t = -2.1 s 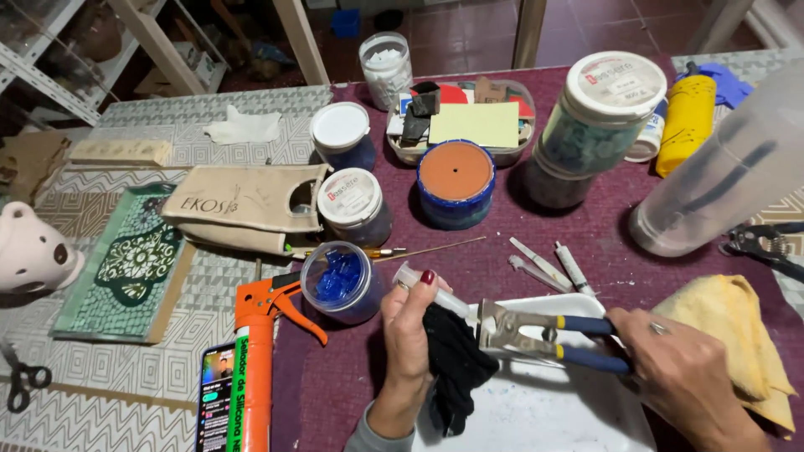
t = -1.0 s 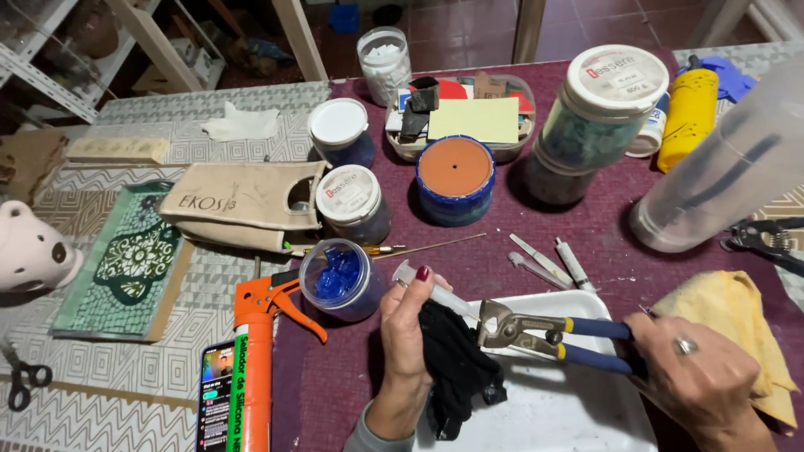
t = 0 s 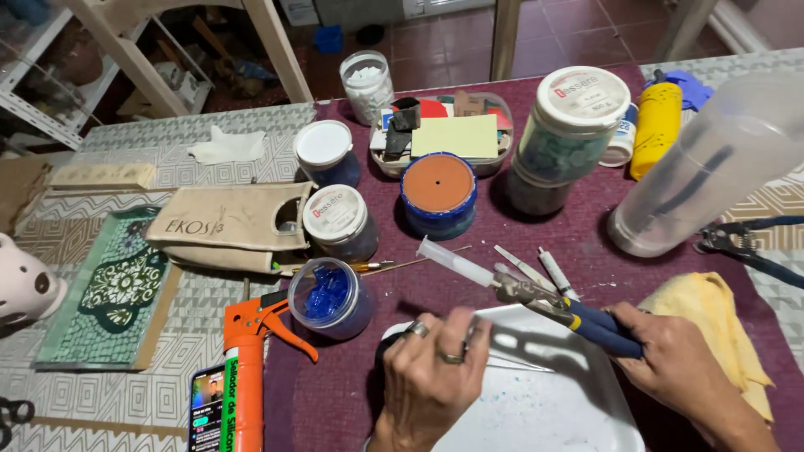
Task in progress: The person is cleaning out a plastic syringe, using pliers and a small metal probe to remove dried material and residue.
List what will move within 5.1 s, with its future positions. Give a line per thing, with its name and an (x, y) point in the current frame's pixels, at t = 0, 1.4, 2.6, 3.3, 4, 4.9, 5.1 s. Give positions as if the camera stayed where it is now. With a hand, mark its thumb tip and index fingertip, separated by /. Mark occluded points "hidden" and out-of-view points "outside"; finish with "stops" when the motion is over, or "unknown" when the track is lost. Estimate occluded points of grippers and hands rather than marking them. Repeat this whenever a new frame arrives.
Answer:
clear plastic syringe barrel: (457, 264) (518, 412) (531, 345) (511, 303) (376, 333) (425, 305) (417, 297)
black cloth: (392, 342) (400, 345) (436, 262) (409, 254) (366, 430) (394, 391) (410, 380)
pliers with blue and yellow handles: (570, 315) (640, 427) (619, 391) (633, 346) (658, 302) stops
metal tweezers: (515, 364) (515, 364) (515, 364) (515, 364) (515, 364) (491, 350) (539, 313)
left hand: (479, 319)/(470, 309) (490, 396)/(473, 399) (529, 297)/(503, 310) (494, 284)/(477, 291) (364, 312)/(388, 318) (419, 317)/(429, 292) (406, 297)/(421, 284)
right hand: (616, 355)/(604, 328) (725, 399)/(723, 385) (663, 440)/(651, 438) (686, 388)/(673, 314) (636, 344)/(701, 295) (512, 372)/(511, 344) (564, 352)/(549, 300)

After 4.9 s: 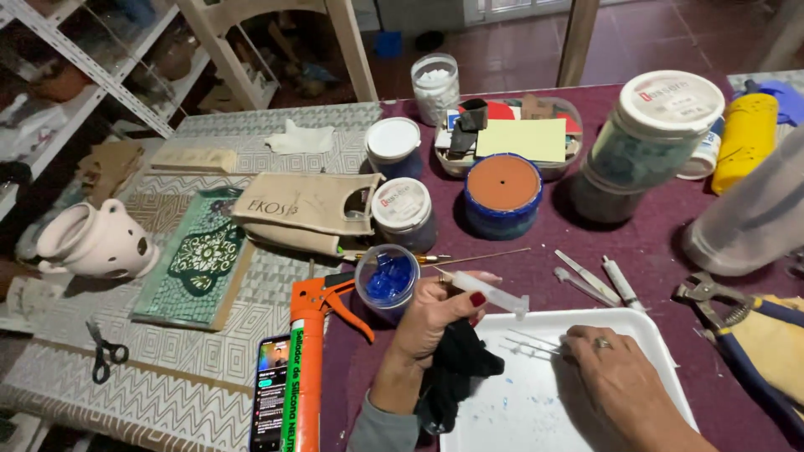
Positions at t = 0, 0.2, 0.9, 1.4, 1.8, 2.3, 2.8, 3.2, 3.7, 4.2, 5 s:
clear plastic syringe barrel: (487, 293) (479, 285) (538, 326) (542, 340) (538, 344) (539, 340) (547, 346) (548, 345) (547, 347) (542, 346) (538, 343)
black cloth: (452, 372) (468, 364) (533, 399) (556, 408) (555, 413) (541, 407) (536, 411) (531, 400) (529, 401) (524, 400) (518, 396)
metal tweezers: (548, 347) (602, 313) (613, 347) (588, 358) (581, 360) (580, 363) (595, 364) (596, 364) (596, 368) (590, 369) (588, 366)
left hand: (481, 303)/(492, 281) (469, 283)/(483, 273) (534, 328)/(546, 317) (542, 344)/(553, 335) (543, 347)/(552, 337) (543, 345)/(555, 340) (532, 339)/(558, 335) (516, 330)/(533, 336) (514, 329)/(537, 333) (508, 325)/(534, 329) (503, 321)/(526, 330)
right hand: (565, 373)/(565, 345) (624, 359)/(613, 303) (601, 374)/(613, 351) (601, 392)/(598, 375) (601, 406)/(585, 377) (584, 385)/(575, 392) (596, 389)/(585, 372) (602, 389)/(591, 374) (602, 390)/(593, 377) stops

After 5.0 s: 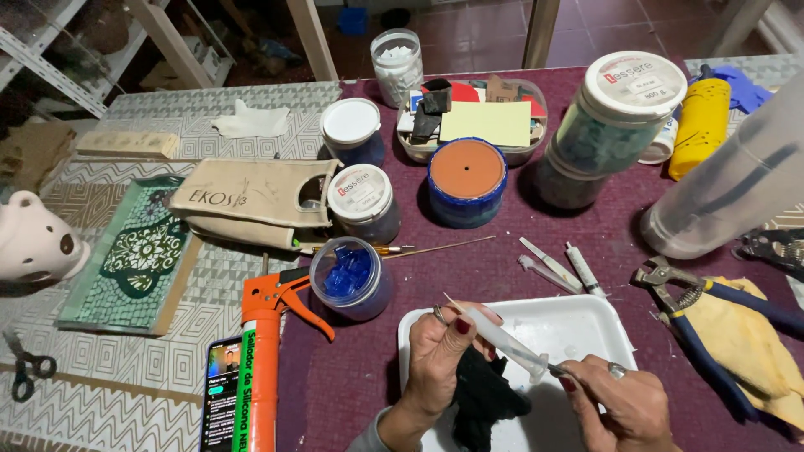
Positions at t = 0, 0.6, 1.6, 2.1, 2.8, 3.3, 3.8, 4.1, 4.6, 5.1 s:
clear plastic syringe barrel: (504, 340) (500, 328) (514, 345) (516, 345) (514, 347) (510, 345) (515, 339) (512, 333) (520, 342) (518, 345)
metal tweezers: (554, 370) (562, 359) (553, 368) (556, 370) (557, 370) (556, 371) (570, 361) (570, 356) (567, 362) (560, 368)
left hand: (468, 320)/(492, 327) (478, 324)/(490, 314) (494, 336)/(505, 337) (488, 327)/(505, 337) (484, 328)/(506, 339) (481, 326)/(501, 340) (481, 325)/(505, 325) (476, 325)/(500, 317) (490, 332)/(510, 329) (494, 337)/(511, 334)
right hand: (568, 386)/(557, 376) (567, 376)/(563, 349) (558, 377)/(560, 388) (562, 382)/(566, 389) (565, 385)/(569, 392) (572, 387)/(574, 391) (574, 377)/(572, 375) (576, 374)/(572, 359) (573, 381)/(567, 368) (569, 383)/(558, 368)

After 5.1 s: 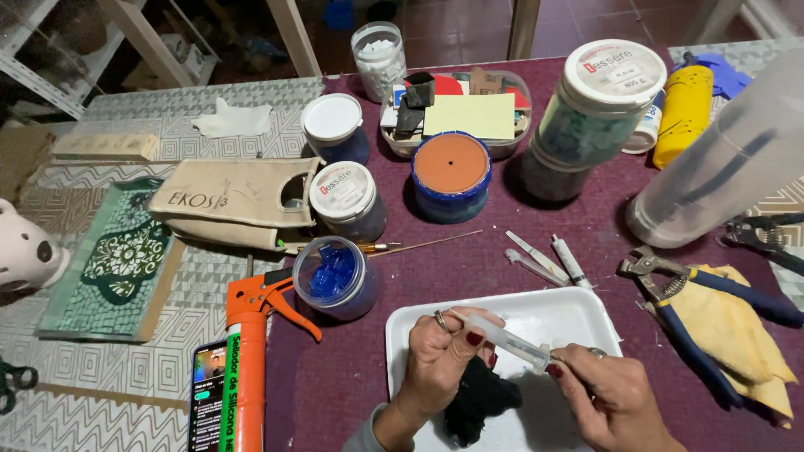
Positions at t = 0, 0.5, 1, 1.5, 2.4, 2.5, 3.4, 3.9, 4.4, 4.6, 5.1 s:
clear plastic syringe barrel: (506, 339) (505, 341) (501, 342) (495, 339) (488, 330) (486, 329) (449, 299) (466, 305) (497, 323) (505, 328) (509, 341)
black cloth: (479, 399) (474, 397) (469, 398) (466, 393) (463, 384) (462, 383) (447, 371) (457, 374) (479, 394) (482, 396) (487, 402)
metal tweezers: (549, 360) (550, 362) (548, 363) (548, 365) (551, 362) (550, 361) (549, 338) (550, 341) (556, 341) (561, 352) (552, 357)
left hand: (481, 331)/(499, 329) (473, 325)/(494, 332) (468, 324)/(492, 330) (462, 319)/(480, 333) (452, 302)/(477, 311) (449, 301)/(474, 309) (414, 286)/(440, 283) (432, 294)/(455, 290) (462, 314)/(486, 314) (474, 318)/(491, 316) (483, 336)/(498, 328)
right hand: (558, 375)/(547, 361) (562, 377)/(551, 377) (562, 379)/(549, 376) (563, 381)/(552, 374) (563, 373)/(552, 374) (565, 374)/(552, 373) (578, 355)/(569, 328) (582, 357)/(572, 332) (567, 352)/(562, 329) (564, 361)/(568, 338) (556, 371)/(550, 356)

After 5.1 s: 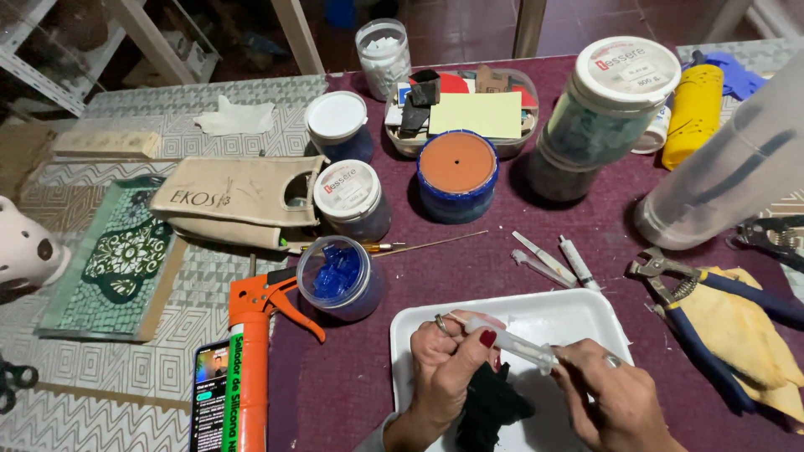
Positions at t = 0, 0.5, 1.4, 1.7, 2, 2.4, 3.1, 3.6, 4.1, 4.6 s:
clear plastic syringe barrel: (513, 343) (517, 349) (513, 351) (510, 353) (504, 351) (503, 350) (460, 301) (497, 321) (521, 340) (517, 346)
black cloth: (490, 404) (488, 406) (484, 406) (480, 407) (475, 405) (473, 404) (459, 372) (479, 386) (490, 400) (483, 403)
metal tweezers: (555, 359) (560, 368) (559, 373) (556, 374) (553, 373) (553, 372) (554, 339) (560, 347) (560, 358) (558, 364)
left hand: (487, 337)/(502, 329) (489, 333)/(506, 336) (479, 332)/(499, 346) (477, 335)/(494, 351) (472, 333)/(493, 345) (468, 329)/(489, 344) (419, 289)/(450, 284) (464, 311)/(484, 306) (484, 329)/(502, 331) (487, 331)/(502, 339)
right hand: (559, 373)/(554, 358) (571, 382)/(557, 371) (563, 381)/(552, 379) (559, 386)/(548, 379) (558, 388)/(550, 384) (556, 385)/(548, 381) (580, 364)/(568, 340) (571, 356)/(567, 337) (571, 370)/(561, 341) (566, 379)/(553, 371)

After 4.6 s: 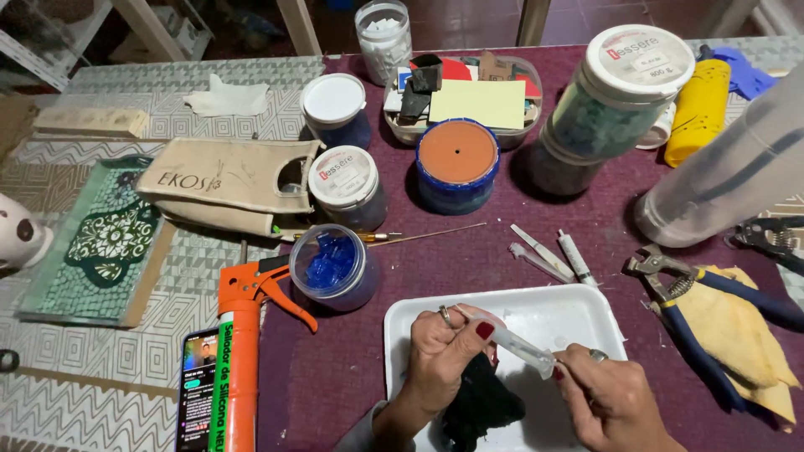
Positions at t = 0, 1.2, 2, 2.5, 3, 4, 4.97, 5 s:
clear plastic syringe barrel: (516, 344) (508, 344) (506, 345) (505, 345) (503, 345) (499, 341) (453, 297) (454, 298)
black cloth: (480, 402) (473, 402) (471, 402) (470, 401) (468, 400) (468, 391) (449, 361) (450, 362)
metal tweezers: (555, 362) (554, 365) (552, 365) (552, 365) (551, 366) (551, 366) (538, 338) (539, 337)
left hand: (486, 328)/(501, 336) (477, 323)/(497, 336) (469, 323)/(492, 344) (467, 324)/(488, 345) (462, 320)/(483, 347) (458, 318)/(485, 325) (415, 281)/(445, 282) (417, 281)/(446, 283)
right hand: (563, 377)/(551, 369) (561, 380)/(549, 370) (561, 382)/(551, 381) (560, 382)/(552, 381) (561, 380)/(552, 375) (560, 379)/(549, 379) (562, 360)/(553, 335) (563, 360)/(554, 335)

